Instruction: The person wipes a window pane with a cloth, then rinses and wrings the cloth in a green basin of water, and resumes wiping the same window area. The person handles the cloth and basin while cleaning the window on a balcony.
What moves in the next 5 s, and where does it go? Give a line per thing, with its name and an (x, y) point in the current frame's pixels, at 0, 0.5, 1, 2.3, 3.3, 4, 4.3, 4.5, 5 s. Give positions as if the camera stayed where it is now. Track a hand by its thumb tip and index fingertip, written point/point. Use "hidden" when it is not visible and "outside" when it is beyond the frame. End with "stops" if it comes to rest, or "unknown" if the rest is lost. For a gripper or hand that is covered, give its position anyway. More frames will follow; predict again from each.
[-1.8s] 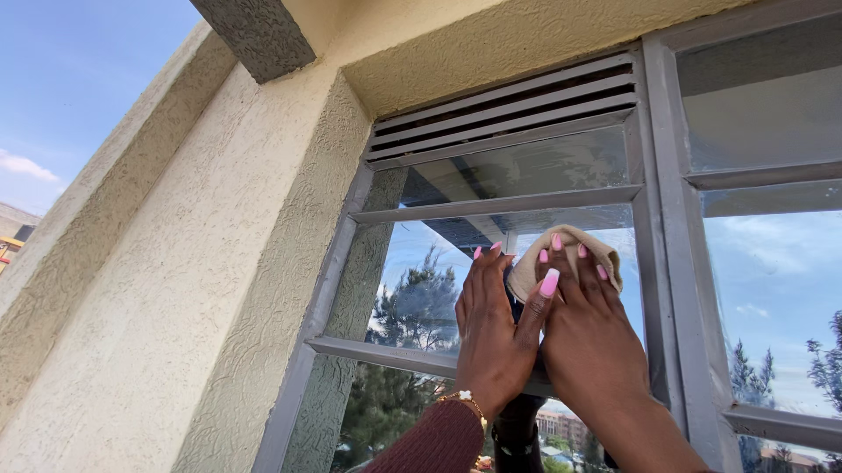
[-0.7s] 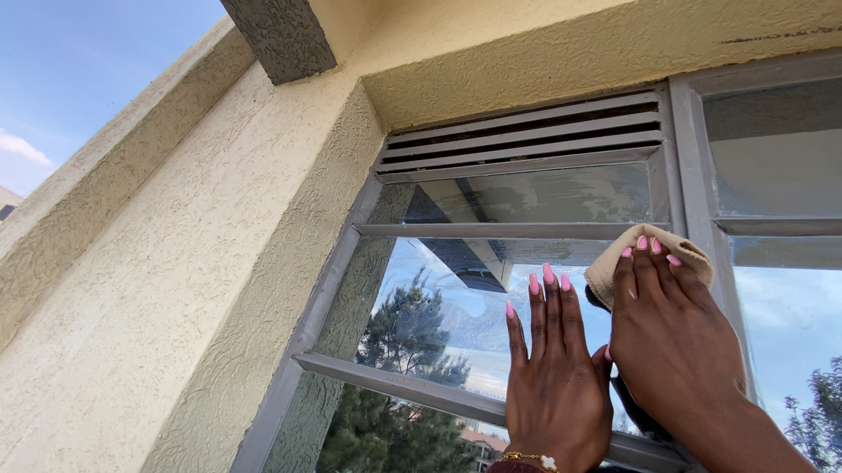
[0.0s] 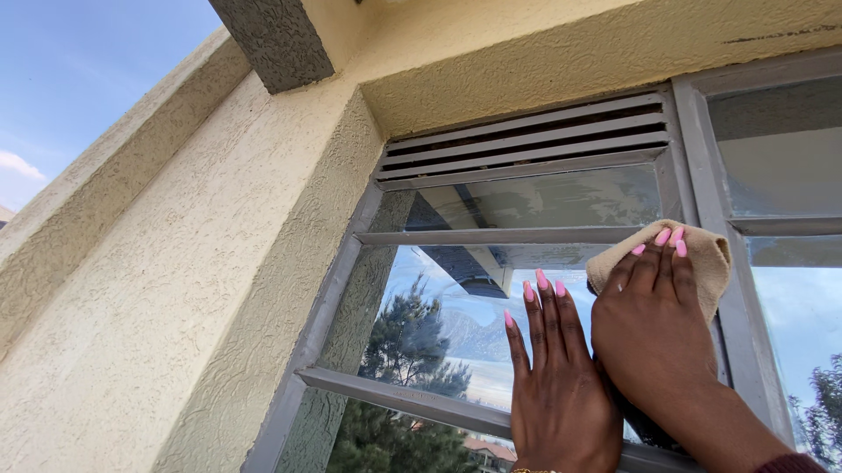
beige cleaning cloth: (664, 265) (603, 300) (654, 286) (593, 280) (464, 295) (478, 249) (427, 244) (395, 247) (364, 279)
left hand: (605, 360)/(552, 289) (623, 380)/(542, 286) (599, 422)/(517, 301) (540, 420)/(456, 286) (513, 421)/(426, 287) (477, 403)/(380, 302) (476, 395)/(373, 304) (467, 399)/(365, 309) (422, 433)/(334, 328)
right hand: (616, 302)/(640, 249) (585, 355)/(551, 306) (655, 289)/(610, 259) (590, 312)/(547, 283) (467, 332)/(427, 296) (490, 274)/(458, 240) (422, 285)/(418, 238) (387, 278)/(386, 236) (365, 332)/(349, 287)

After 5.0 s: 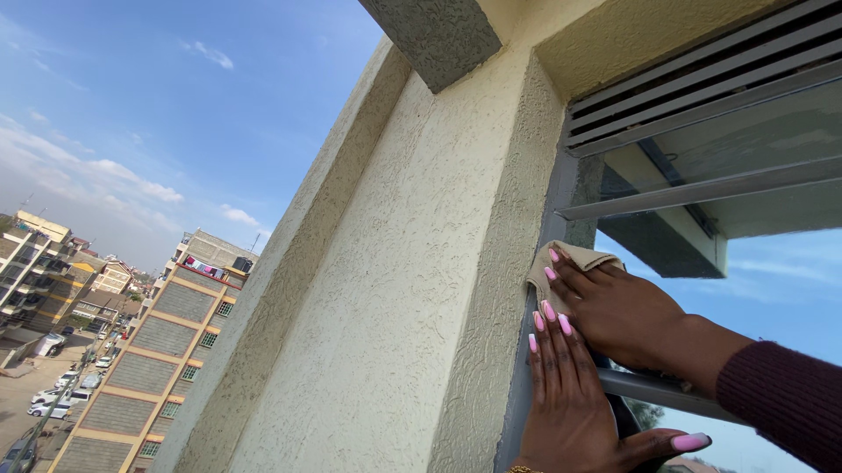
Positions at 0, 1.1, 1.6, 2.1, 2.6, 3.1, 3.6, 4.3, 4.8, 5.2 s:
beige cleaning cloth: (568, 273) (690, 384) (836, 409) outside outside outside (794, 273) outside outside outside
left hand: (677, 440)/(560, 325) outside/(639, 342) outside/(772, 371) outside outside outside outside outside outside outside
right hand: (580, 328)/(551, 283) (668, 411)/(657, 396) (826, 456)/(772, 403) outside outside outside (817, 310)/(735, 257) outside outside outside

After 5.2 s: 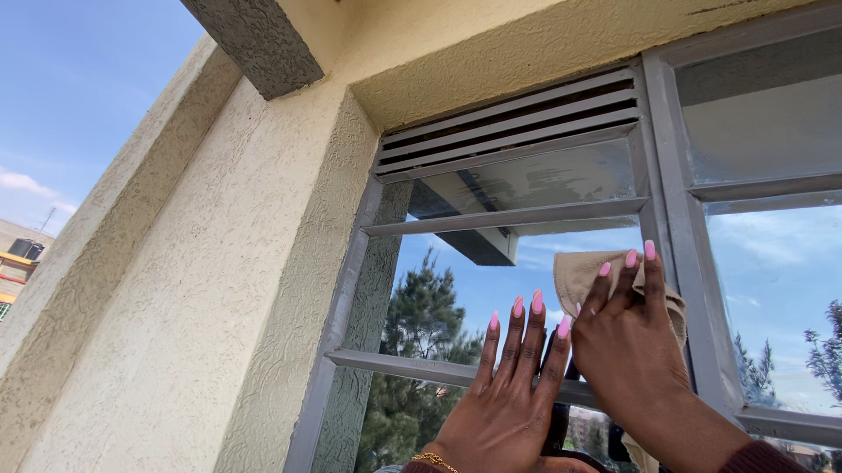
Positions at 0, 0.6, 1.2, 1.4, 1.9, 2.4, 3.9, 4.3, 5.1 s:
beige cleaning cloth: (612, 289) (552, 257) (570, 335) (592, 293) (523, 259) (449, 280) (405, 252) (397, 284) (418, 295)
left hand: (587, 439)/(559, 325) (557, 429)/(513, 284) (543, 416)/(511, 282) (526, 400)/(504, 284) (477, 353)/(482, 294) (488, 392)/(471, 293) (407, 327)/(430, 283) (393, 321)/(417, 279) (470, 364)/(475, 275)
right hand: (605, 336)/(605, 272) (507, 302)/(509, 231) (565, 378)/(540, 314) (579, 341)/(573, 268) (521, 298)/(496, 233) (441, 335)/(417, 282) (391, 305)/(382, 251) (377, 338)/(371, 284) (439, 367)/(430, 313)

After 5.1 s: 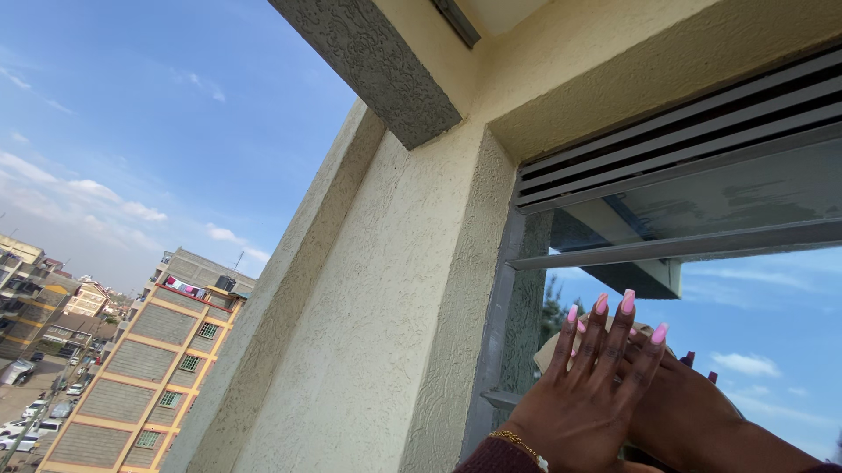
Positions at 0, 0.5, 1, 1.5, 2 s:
beige cleaning cloth: (579, 348) (738, 327) (775, 355) (801, 344) outside
left hand: (659, 431)/(655, 331) (783, 386)/(647, 289) (724, 276)/(726, 278) (738, 265)/(738, 267) outside/(763, 232)
right hand: (613, 429)/(594, 368) (755, 371)/(723, 307) (789, 310)/(750, 286) outside/(833, 314) outside

